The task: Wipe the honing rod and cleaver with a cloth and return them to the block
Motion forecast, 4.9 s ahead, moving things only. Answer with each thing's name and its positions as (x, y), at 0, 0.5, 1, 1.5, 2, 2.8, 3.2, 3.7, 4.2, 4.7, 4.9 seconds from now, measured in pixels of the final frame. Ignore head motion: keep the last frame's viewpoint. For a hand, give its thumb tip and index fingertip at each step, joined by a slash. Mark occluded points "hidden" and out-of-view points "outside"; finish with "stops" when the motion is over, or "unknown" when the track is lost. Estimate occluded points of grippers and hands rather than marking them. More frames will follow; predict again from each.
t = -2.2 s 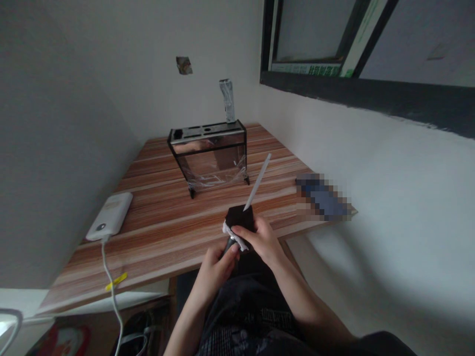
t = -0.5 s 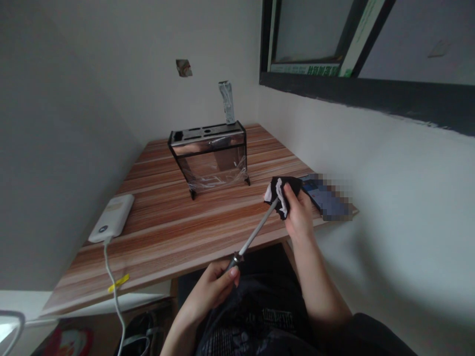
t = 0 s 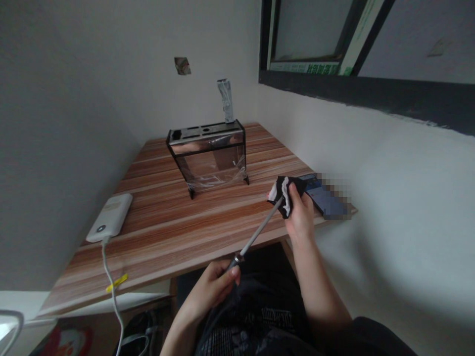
honing rod with black handle: (250, 242) (250, 202) (244, 208) (245, 231) (245, 250) (250, 205) (247, 206) (247, 229) (247, 248) (246, 240) (241, 230)
black and white cloth: (286, 193) (244, 216) (238, 222) (257, 211) (285, 200) (244, 218) (241, 220) (258, 210) (280, 201) (269, 206) (248, 215)
left hand: (241, 266)/(236, 283) (237, 244)/(237, 260) (237, 243)/(236, 258) (239, 253)/(236, 271) (236, 274)/(231, 290) (238, 246)/(237, 262) (240, 240)/(239, 256) (243, 250)/(241, 268) (239, 272)/(233, 289) (240, 263)/(236, 279) (239, 249)/(238, 265)
right hand: (291, 183)/(282, 185) (237, 218)/(234, 216) (230, 227)/(229, 219) (253, 208)/(249, 209) (285, 193)/(280, 192) (238, 220)/(234, 219) (235, 223)/(232, 219) (255, 206)/(250, 206) (281, 193)/(275, 195) (269, 198)/(262, 200) (243, 215)/(239, 215)

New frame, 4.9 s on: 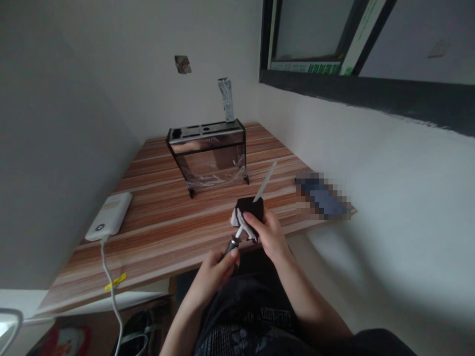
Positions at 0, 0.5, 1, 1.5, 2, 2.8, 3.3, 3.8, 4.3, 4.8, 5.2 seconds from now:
honing rod with black handle: (240, 229) (242, 211) (239, 233) (244, 248) (246, 246) (240, 211) (243, 212) (241, 236) (242, 248) (243, 243) (244, 208)
black and white cloth: (248, 215) (236, 224) (248, 217) (277, 203) (280, 200) (234, 226) (237, 226) (257, 212) (280, 201) (274, 203) (238, 222)
left hand: (238, 248)/(237, 264) (235, 245)/(235, 261) (237, 252)/(235, 269) (235, 273)/(230, 289) (237, 270)/(233, 284) (233, 247)/(234, 261) (234, 249)/(233, 264) (237, 260)/(235, 274) (233, 273)/(228, 288) (236, 268)/(231, 282) (235, 248)/(236, 261)
right hand: (243, 215)/(239, 215) (228, 229)/(227, 223) (241, 216)/(238, 217) (278, 195)/(272, 196) (285, 191)/(275, 192) (226, 231)/(224, 226) (228, 230)/(228, 225) (251, 210)/(250, 209) (281, 194)/(277, 194) (275, 196)/(268, 198) (232, 225)/(230, 221)

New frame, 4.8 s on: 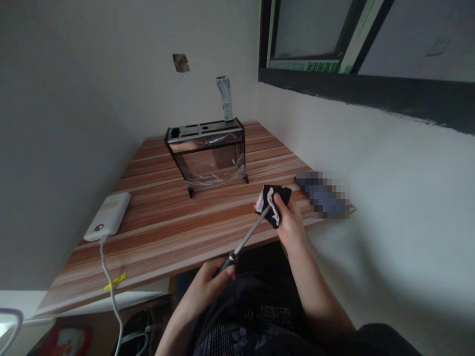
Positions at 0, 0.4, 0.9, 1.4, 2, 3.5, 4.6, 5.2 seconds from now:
honing rod with black handle: (243, 242) (244, 207) (242, 209) (246, 209) (243, 243) (240, 212) (244, 248) (235, 216)
black and white cloth: (273, 202) (237, 221) (236, 224) (239, 222) (269, 206) (234, 225) (277, 201) (231, 228)
left hand: (236, 267)/(231, 281) (235, 247)/(236, 260) (234, 247)/(236, 259) (234, 251)/(235, 263) (236, 270)/(232, 283) (235, 248)/(235, 260) (237, 274)/(232, 289) (233, 250)/(231, 263)
right hand: (275, 195)/(267, 197) (231, 224)/(230, 221) (226, 231)/(228, 222) (231, 227)/(232, 219) (268, 200)/(263, 201) (227, 232)/(225, 225) (281, 193)/(272, 193) (223, 232)/(219, 230)

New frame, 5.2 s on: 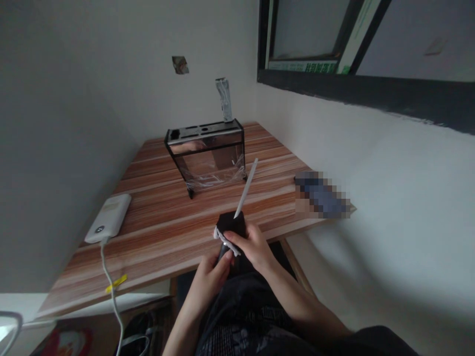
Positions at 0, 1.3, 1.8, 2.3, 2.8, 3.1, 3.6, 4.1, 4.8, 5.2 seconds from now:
honing rod with black handle: (235, 217) (245, 233) (226, 221) (203, 192) (130, 57) outside outside (168, 17) (171, 28) (174, 37)
black and white cloth: (231, 228) (277, 202) (270, 202) (256, 195) (245, 214) (247, 212) (254, 212) stops
left hand: (234, 251)/(231, 264) (222, 257)/(225, 260) (190, 239)/(186, 232) (136, 197)/(139, 187) unknown
right hand: (224, 233)/(220, 231) (278, 195)/(272, 195) (276, 194)/(271, 191) (267, 188)/(256, 184) (243, 209)/(246, 188) (258, 190)/(251, 203) (258, 196)/(254, 194) (261, 203)/(257, 202) (264, 198)/(258, 202) (265, 197)/(259, 202)

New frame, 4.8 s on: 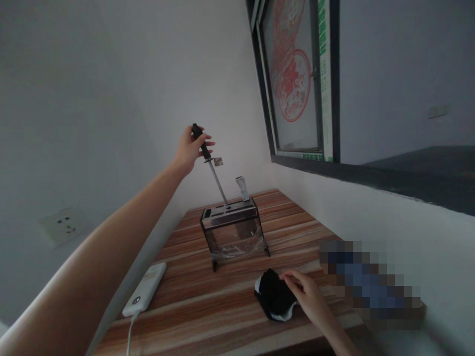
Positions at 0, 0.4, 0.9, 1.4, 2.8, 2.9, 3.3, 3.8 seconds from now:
honing rod with black handle: (212, 168) (213, 170) (216, 171) (222, 185) (228, 207) stops
left hand: (205, 136)/(203, 131) (209, 140)/(206, 135) (212, 142)/(211, 137) (220, 157)/(216, 156) (230, 190)/(228, 184) (230, 191)/(228, 184) stops

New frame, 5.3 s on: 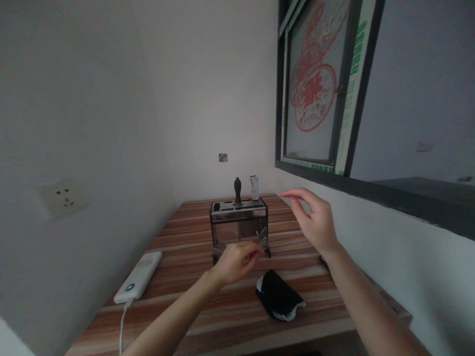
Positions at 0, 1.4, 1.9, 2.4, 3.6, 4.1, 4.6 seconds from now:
black and white cloth: (278, 296) (278, 296) (278, 296) (278, 296) hidden (251, 292) hidden
steel cleaver with wrapped handle: (250, 220) (250, 218) (251, 185) (266, 164) (312, 262) (294, 273) (250, 300)
left hand: (257, 255)/(265, 256) (259, 280)/(267, 282) stops
right hand: (291, 197)/(280, 196) (251, 197)/(249, 195) (255, 170)/(258, 172) (281, 144)/(283, 151) (318, 306)/(328, 332) (301, 318)/(311, 346) (260, 347)/outside

